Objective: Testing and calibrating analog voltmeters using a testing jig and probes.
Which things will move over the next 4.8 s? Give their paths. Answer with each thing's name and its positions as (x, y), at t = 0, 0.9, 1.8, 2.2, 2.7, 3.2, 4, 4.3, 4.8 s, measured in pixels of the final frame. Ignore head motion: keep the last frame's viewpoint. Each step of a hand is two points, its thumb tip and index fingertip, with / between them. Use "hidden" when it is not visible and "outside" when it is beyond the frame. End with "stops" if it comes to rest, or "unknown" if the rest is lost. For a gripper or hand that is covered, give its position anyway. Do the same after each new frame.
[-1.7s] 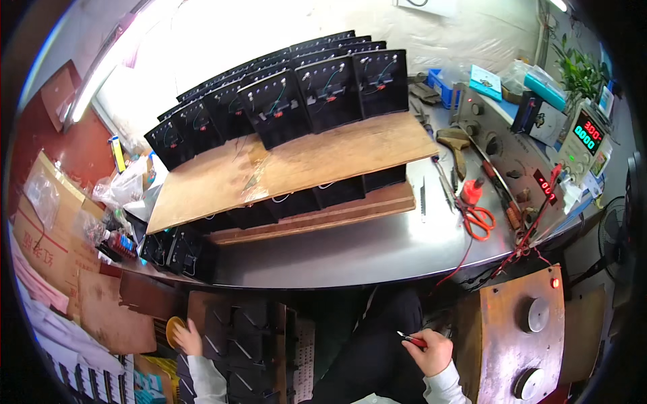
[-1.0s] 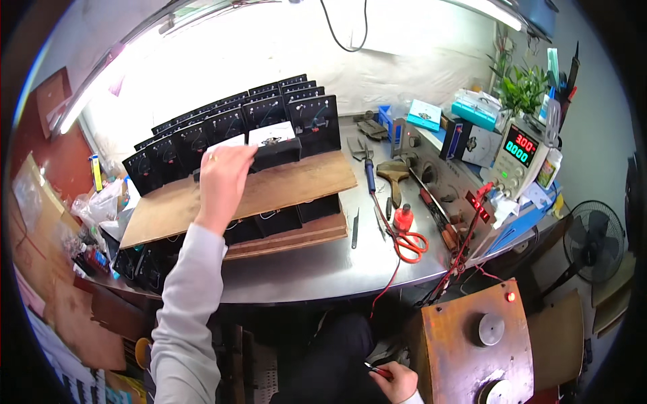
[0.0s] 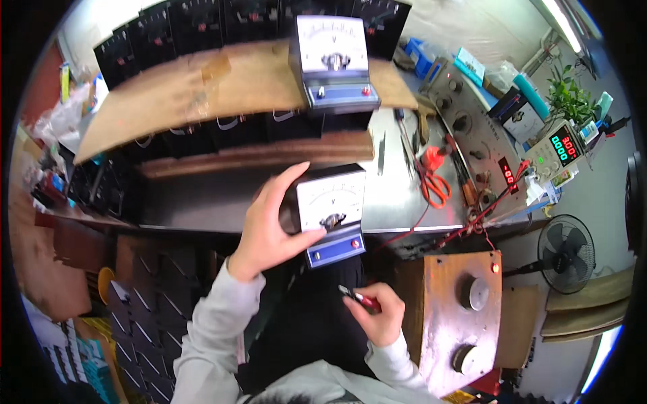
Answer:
black analog voltmeter with white dial: (330, 214) (324, 215) (316, 217) (319, 214) (324, 240) (486, 360) (353, 247) (322, 224) (318, 222)
red alligator clip test lead: (368, 302) (371, 257) (368, 262) (367, 264) hidden hidden hidden (359, 265) (363, 269)
black alligator clip test lead: (349, 293) (328, 264) (332, 267) (334, 269) hidden hidden hidden (327, 275) (324, 274)
left hand: (321, 234)/(302, 167) (324, 232)/(298, 161) (324, 247)/(303, 175) (328, 237)/(308, 159) (299, 259)/(293, 202) (148, 132)/(149, 119) (327, 261)/(302, 208) (319, 242)/(298, 167) (315, 241)/(293, 163)
right hand: (347, 300)/(358, 293) (370, 262)/(384, 260) (307, 268)/(368, 223) (364, 280)/(398, 251) (333, 287)/(399, 242) (466, 358)/(490, 369) (336, 286)/(397, 236) (342, 263)/(385, 225) (353, 273)/(374, 256)

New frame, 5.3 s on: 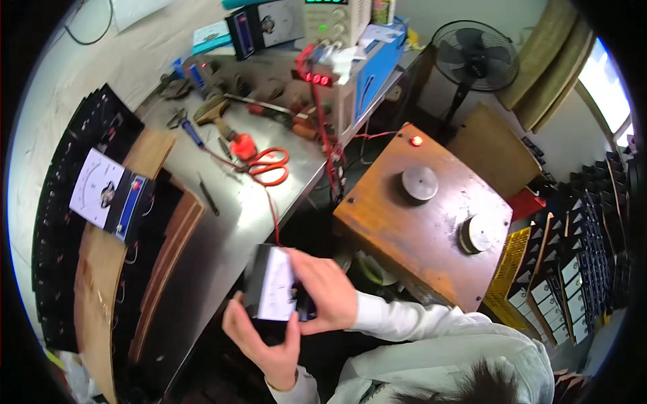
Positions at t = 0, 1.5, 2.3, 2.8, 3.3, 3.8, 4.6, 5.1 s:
black analog voltmeter with white dial: (277, 286) (223, 286) (228, 276) (234, 271) outside outside hidden hidden
black analog voltmeter with white dial: (109, 195) (109, 195) (109, 195) (109, 195) (109, 195) (109, 195) (114, 199) (222, 276)
red alligator clip test lead: hidden hidden (288, 279) (314, 277) (331, 287) (339, 286) (329, 327) (320, 300)
black alligator clip test lead: hidden hidden (265, 312) (294, 279) (320, 291) (327, 288) (315, 331) (301, 302)
left hand: (288, 316)/(234, 297) (252, 302)/(181, 302) (239, 296)/(177, 261) (251, 288)/(195, 284) outside outside (124, 213)/(67, 201) (233, 292)/(177, 263)
right hand: (298, 321)/(293, 252) (259, 308)/(232, 251) (291, 288)/(292, 275) (308, 279)/(305, 271) (323, 296)/(323, 289) (331, 293)/(329, 286) (321, 335)/(320, 325) (306, 309)/(308, 299)

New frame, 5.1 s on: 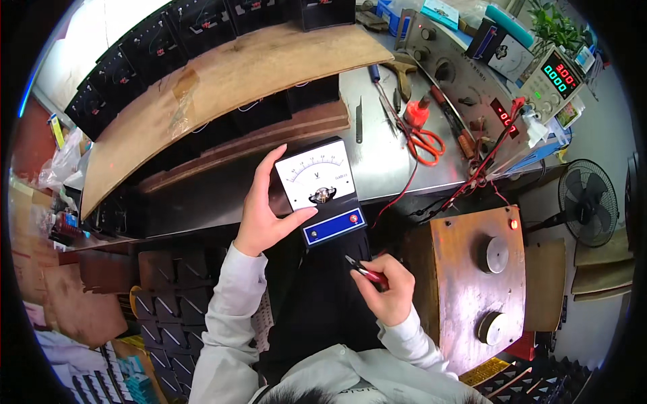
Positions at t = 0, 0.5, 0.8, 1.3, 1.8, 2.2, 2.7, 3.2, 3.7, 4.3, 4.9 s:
black analog voltmeter with white dial: (320, 192) (327, 195) (322, 191) (322, 193) (320, 189) (338, 214) (512, 325) (508, 320) (508, 323) (512, 318) (315, 188)
red alligator clip test lead: (374, 277) (350, 263) (373, 238) (369, 234) (366, 232) hidden hidden hidden hidden hidden hidden
black alligator clip test lead: (357, 266) (329, 250) (324, 248) (326, 250) (324, 245) hidden hidden hidden hidden hidden hidden
left hand: (316, 212)/(288, 148) (315, 216)/(286, 148) (314, 215)/(283, 146) (318, 217)/(284, 148) (314, 214)/(282, 144) (332, 245)/(312, 182) (431, 402)/outside (465, 403)/outside (456, 391)/outside (424, 363)/(413, 353) (310, 215)/(262, 154)
right hand: (355, 274)/(366, 268) (333, 266)/(351, 248) (365, 242)/(377, 239) (365, 233)/(377, 235) (359, 236)/(371, 227) (320, 253)/(384, 199) (497, 322)/(525, 340) (493, 316)/(520, 335) (493, 319)/(520, 339) (492, 313)/(523, 325) (314, 238)/(355, 171)

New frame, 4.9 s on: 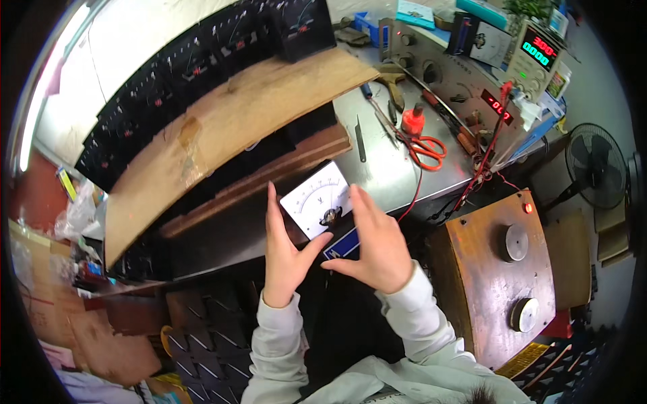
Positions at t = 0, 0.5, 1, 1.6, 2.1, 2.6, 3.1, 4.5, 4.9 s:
black analog voltmeter with white dial: (323, 210) (325, 212) (333, 208) (154, 329) hidden hidden hidden hidden hidden
black analog voltmeter with white dial: (97, 165) (97, 165) (97, 165) (97, 165) (97, 165) (97, 165) (103, 166) (330, 210) (331, 214)
black analog voltmeter with white dial: (120, 132) (120, 132) (120, 132) (120, 132) (120, 132) (120, 132) (123, 140) (198, 107) (198, 107)
red alligator clip test lead: hidden (376, 247) (408, 254) (391, 279) (383, 297) (394, 289) (418, 301) (361, 276) (360, 270)
left hand: (324, 236)/(268, 186) (326, 234)/(275, 173) (334, 231)/(288, 196) (167, 352)/(141, 333) (167, 332)/(158, 336) (64, 220)/(56, 217) (95, 163)/(91, 154) (317, 234)/(280, 179) (317, 238)/(276, 178)
right hand: (331, 257)/(359, 187) (369, 257)/(378, 244) (393, 262)/(394, 252) (379, 284)/(385, 279) (376, 300)/(384, 294) (384, 293)/(392, 287) (407, 302)/(412, 294) (345, 275)/(357, 271) (348, 275)/(363, 259)

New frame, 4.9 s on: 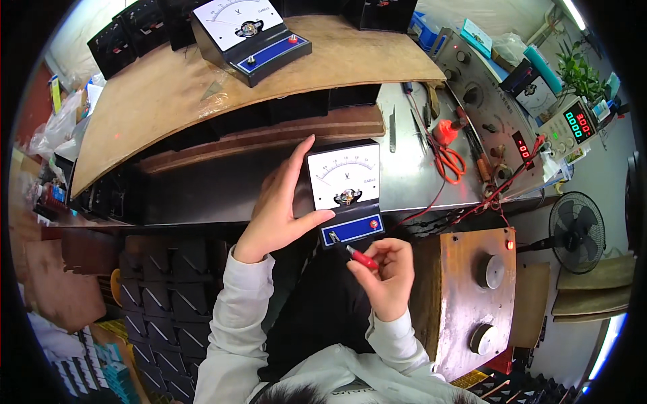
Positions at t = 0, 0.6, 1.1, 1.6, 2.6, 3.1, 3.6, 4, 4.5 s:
black analog voltmeter with white dial: (346, 194) (323, 192) (321, 199) (308, 188) (487, 331) (487, 325) (490, 327) (501, 254) hidden
red alligator clip test lead: (364, 260) (381, 234) (375, 237) hidden hidden hidden hidden hidden hidden
left hand: (329, 215)/(308, 139) (325, 215)/(304, 137) (326, 217)/(304, 143) (330, 221)/(309, 146) (370, 270)/(379, 244) (375, 289)/(371, 285) (356, 279)/(362, 267) (338, 276)/(326, 285) (335, 275)/(317, 246)
right hand: (350, 262)/(369, 249) (382, 237)/(391, 236) (374, 241)/(383, 241) (340, 242)/(394, 195) (475, 328)/(497, 348) (476, 324)/(501, 345) (477, 324)/(502, 343) (479, 259)/(508, 263) (461, 195)/(483, 181)

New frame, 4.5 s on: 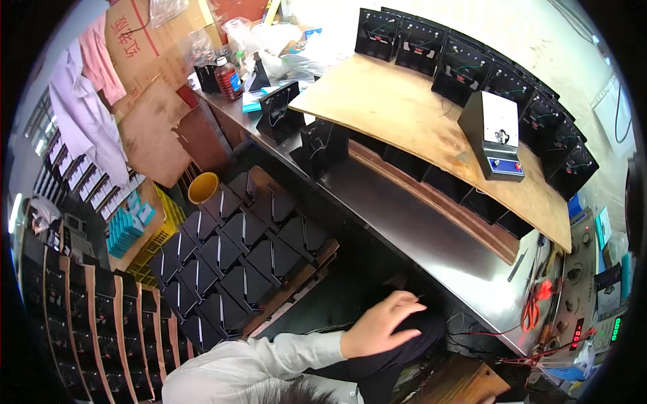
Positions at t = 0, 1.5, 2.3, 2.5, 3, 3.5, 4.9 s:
black analog voltmeter with white dial: hidden (471, 287) (286, 226) (245, 169) (260, 182) hidden hidden
black analog voltmeter with white dial: (493, 136) (493, 136) (493, 136) (493, 136) (493, 136) (493, 136) (469, 289)
red alligator clip test lead: hidden (460, 333) (395, 347) (418, 352) (407, 363) (400, 359) (436, 339)
black alligator clip test lead: hidden (441, 323) (389, 339) (390, 341) (394, 345) (396, 350) (435, 322)
left hand: (416, 332)/(425, 304) (455, 299)/(475, 232) (278, 246)/(261, 210) (222, 180)/(240, 156) (253, 163)/(254, 160) (286, 255)/(297, 248) (456, 300)/(477, 236)
right hand: (519, 342)/(539, 342) (454, 332)/(460, 338) (381, 343)/(391, 341) (406, 347)/(415, 346) (397, 356)/(406, 355) (387, 350)/(396, 354) (427, 327)/(441, 330)

